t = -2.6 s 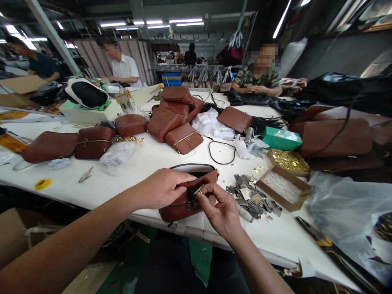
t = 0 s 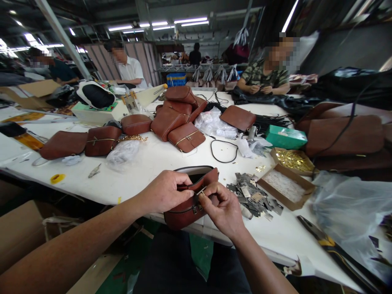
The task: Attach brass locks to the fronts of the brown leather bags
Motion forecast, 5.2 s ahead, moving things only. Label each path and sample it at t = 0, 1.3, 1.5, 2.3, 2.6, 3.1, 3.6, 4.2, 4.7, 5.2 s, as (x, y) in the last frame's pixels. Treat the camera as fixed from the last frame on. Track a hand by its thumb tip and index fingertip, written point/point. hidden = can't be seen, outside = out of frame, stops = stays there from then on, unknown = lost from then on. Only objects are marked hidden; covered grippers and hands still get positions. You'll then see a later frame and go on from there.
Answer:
brown leather zip bag: (186, 203) (190, 205) (188, 205) (172, 248) outside outside outside outside outside outside
brass lock: (201, 191) (200, 192) (198, 195) (182, 240) (177, 275) outside (171, 275) (162, 260) (160, 276) (150, 293)
left hand: (192, 192)/(190, 196) (193, 196)/(196, 195) (195, 201)/(194, 195) (178, 232)/(184, 228) (170, 275)/(178, 262) outside/(176, 282) (167, 289)/(170, 272) (153, 274)/(166, 261) (157, 280)/(175, 255) outside/(173, 275)
right hand: (202, 194)/(206, 201) (199, 194)/(204, 202) (200, 200)/(203, 202) (190, 239)/(196, 239) (185, 274)/(198, 278) outside (180, 274)/(185, 264) (165, 268)/(166, 268) (166, 275)/(165, 285) (161, 291)/(166, 293)

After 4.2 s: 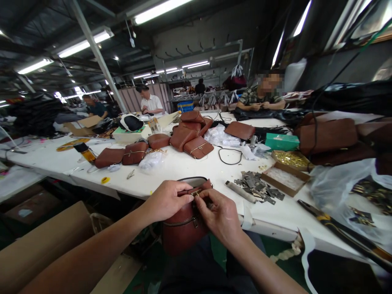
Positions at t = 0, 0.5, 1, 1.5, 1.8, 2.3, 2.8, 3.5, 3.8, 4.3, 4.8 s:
brown leather zip bag: (184, 222) (187, 220) (182, 218) (185, 196) (177, 200) (205, 220) (211, 227) (209, 224) (211, 225) (212, 223) (211, 221)
left hand: (193, 197)/(198, 196) (196, 196)/(203, 191) (195, 198)/(203, 193) (187, 210)/(187, 204) (187, 215)/(187, 207) (228, 254)/(227, 245) (225, 226)/(228, 226) (221, 231)/(229, 217) stops

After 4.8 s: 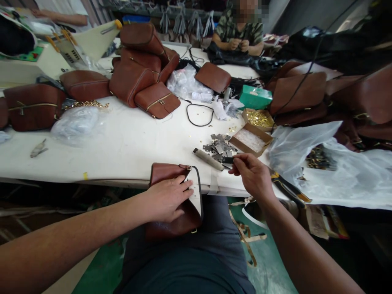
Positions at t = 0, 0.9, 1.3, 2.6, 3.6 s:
small metal backing plate: (228, 161) (192, 189) (191, 189) hidden (191, 193)
grey tape-wrapped hand tool: (208, 159) (208, 159) (208, 159) (219, 155) (204, 184)
right hand: (233, 160)/(230, 160) (196, 186)/(192, 188) (198, 187)/(193, 189) (223, 153)/(219, 155) (195, 174)/(200, 188)

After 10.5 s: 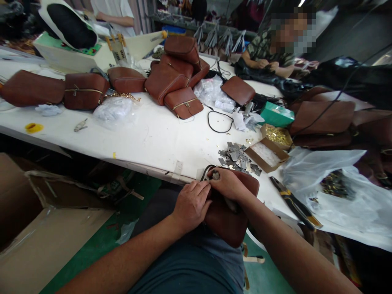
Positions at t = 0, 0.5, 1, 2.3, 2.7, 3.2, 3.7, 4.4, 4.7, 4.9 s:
brown leather zip bag: (229, 210) (230, 210) (230, 215) (229, 209) (228, 211) (225, 212) (223, 210) (223, 212) (225, 214) (220, 221)
small metal backing plate: (203, 186) (205, 187) (204, 192) (210, 190) (209, 189) (209, 189) (206, 186) (206, 185) (208, 191) (210, 194)
grey tape-wrapped hand tool: (223, 191) (222, 193) (219, 197) (221, 172) (219, 174) (221, 179) (220, 177) (221, 179) (217, 161) (187, 142)
left hand: (210, 200)/(212, 187) (209, 201)/(216, 191) (206, 208)/(214, 196) (205, 203)/(216, 193) (203, 199)/(215, 193) (202, 199)/(214, 194) (202, 197)/(214, 194) (200, 198)/(214, 193) (202, 199)/(215, 197) (201, 198)/(215, 200)
right hand: (213, 181)/(208, 179) (211, 177)/(208, 177) (210, 183)/(205, 179) (226, 151)/(226, 156) (227, 151)/(226, 159) (232, 156)/(228, 164) (221, 159)/(215, 165) (221, 165)/(214, 170) (205, 148)/(202, 153) (187, 146)/(195, 132)

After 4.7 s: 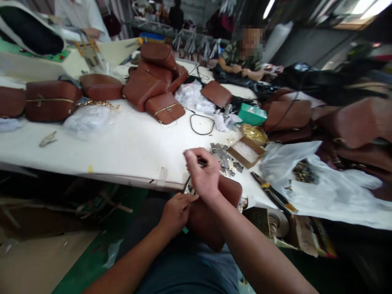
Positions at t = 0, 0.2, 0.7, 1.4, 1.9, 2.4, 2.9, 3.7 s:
brown leather zip bag: (211, 214) (206, 222) (198, 233) (200, 224) (192, 224) (182, 223) stops
small metal backing plate: (194, 193) (195, 197) (201, 208) (203, 199) (197, 203) (192, 202) hidden hidden
grey tape-wrapped hand tool: (201, 163) (170, 147) (193, 132) stops
long strip of white-backed tape: hidden hidden (262, 209) (249, 211) (232, 204) (205, 206) (244, 226) (246, 226)
left hand: (189, 202)/(201, 198) (187, 202)/(200, 202) (183, 206)/(189, 224) (191, 202)/(196, 188) (190, 202)/(196, 202) (184, 206)/(197, 206) (192, 210)/(191, 202) (194, 205)/(193, 201)
right hand: (183, 153)/(181, 157) (166, 151)/(173, 137) (256, 204)/(260, 203) (256, 204)/(252, 206) (234, 209)/(238, 215) (199, 209)/(201, 212) (196, 204)/(202, 209) (199, 203)/(203, 209)

